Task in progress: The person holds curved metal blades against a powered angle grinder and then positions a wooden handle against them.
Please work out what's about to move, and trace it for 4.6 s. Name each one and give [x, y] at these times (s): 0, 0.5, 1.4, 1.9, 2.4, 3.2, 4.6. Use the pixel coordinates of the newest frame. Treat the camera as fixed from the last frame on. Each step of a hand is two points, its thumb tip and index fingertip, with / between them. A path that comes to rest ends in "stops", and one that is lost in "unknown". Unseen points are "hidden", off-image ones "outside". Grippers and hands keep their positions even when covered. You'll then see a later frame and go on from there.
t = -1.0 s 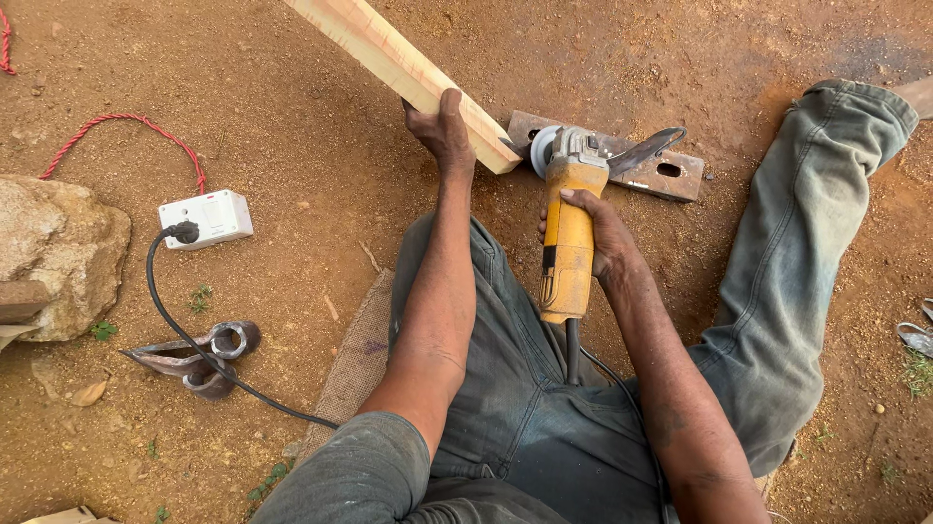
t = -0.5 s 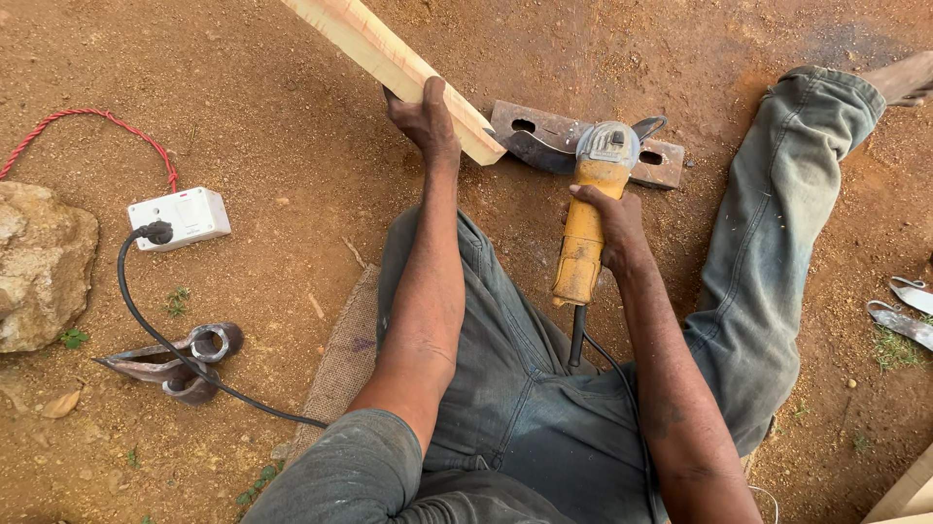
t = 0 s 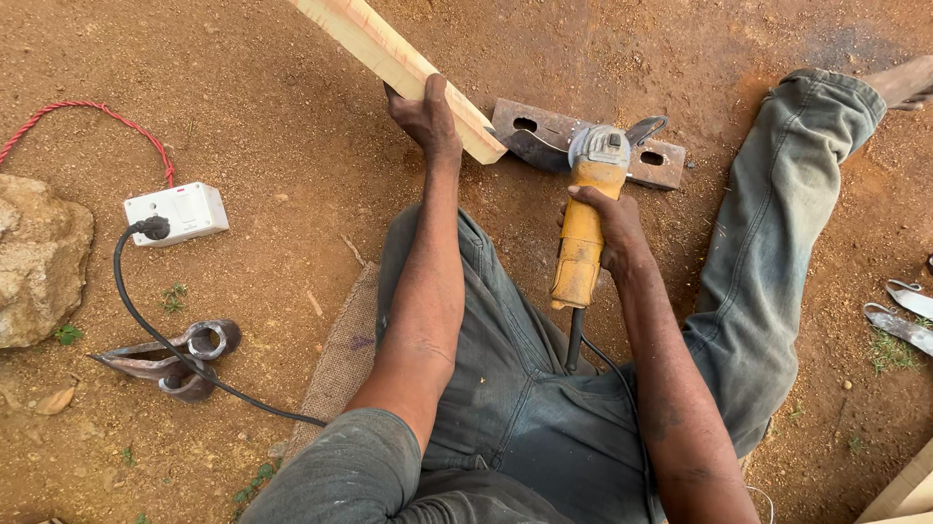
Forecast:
yellow angle grinder: [588, 218] [583, 221] [695, 210] [653, 213] [647, 206] [689, 227] [636, 223]
wooden handle with curved blade: [423, 84] [427, 90] [426, 84] [477, 73] [465, 74] [500, 309] [490, 295]
left hand: [438, 80]/[413, 69] [441, 84]/[416, 72] [450, 86]/[423, 69] [501, 58]/[457, 22] [482, 53]/[430, 19] [521, 291]/[514, 318] [508, 288]/[488, 219]
right hand: [574, 193]/[576, 194] [572, 195]/[570, 197] [695, 174]/[687, 176] [644, 183]/[643, 179] [639, 175]/[635, 174] [696, 194]/[676, 197] [638, 196]/[634, 199]

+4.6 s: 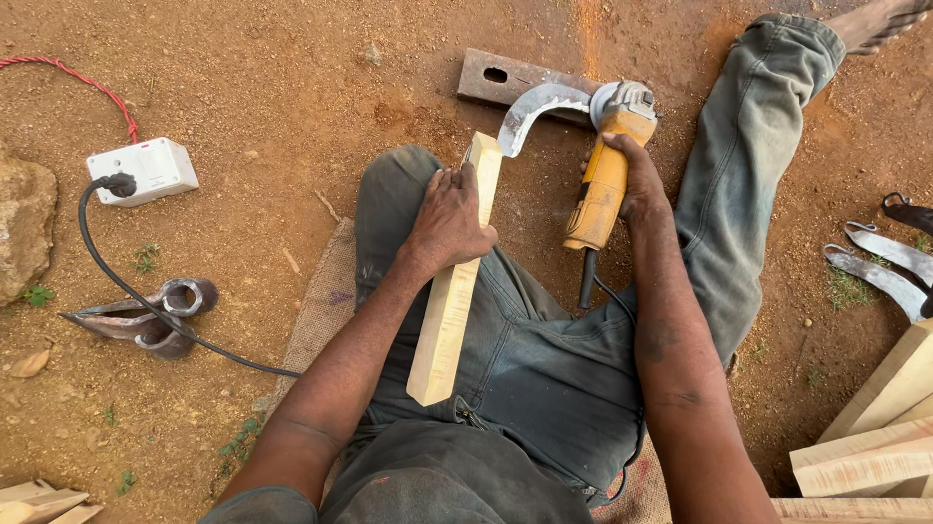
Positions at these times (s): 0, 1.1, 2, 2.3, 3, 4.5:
yellow angle grinder: [608, 169] [597, 165] [575, 172] [571, 178] [560, 199] [639, 155]
left hand: [483, 232]/[462, 162] [485, 228]/[466, 161] [490, 224]/[470, 162] [492, 224]/[472, 163] [491, 224]/[472, 164] [483, 206]/[465, 161]
right hand: [611, 139]/[606, 145] [596, 132]/[586, 140] [566, 142]/[558, 154] [562, 149]/[551, 159] [553, 166]/[543, 172] [651, 121]/[628, 121]

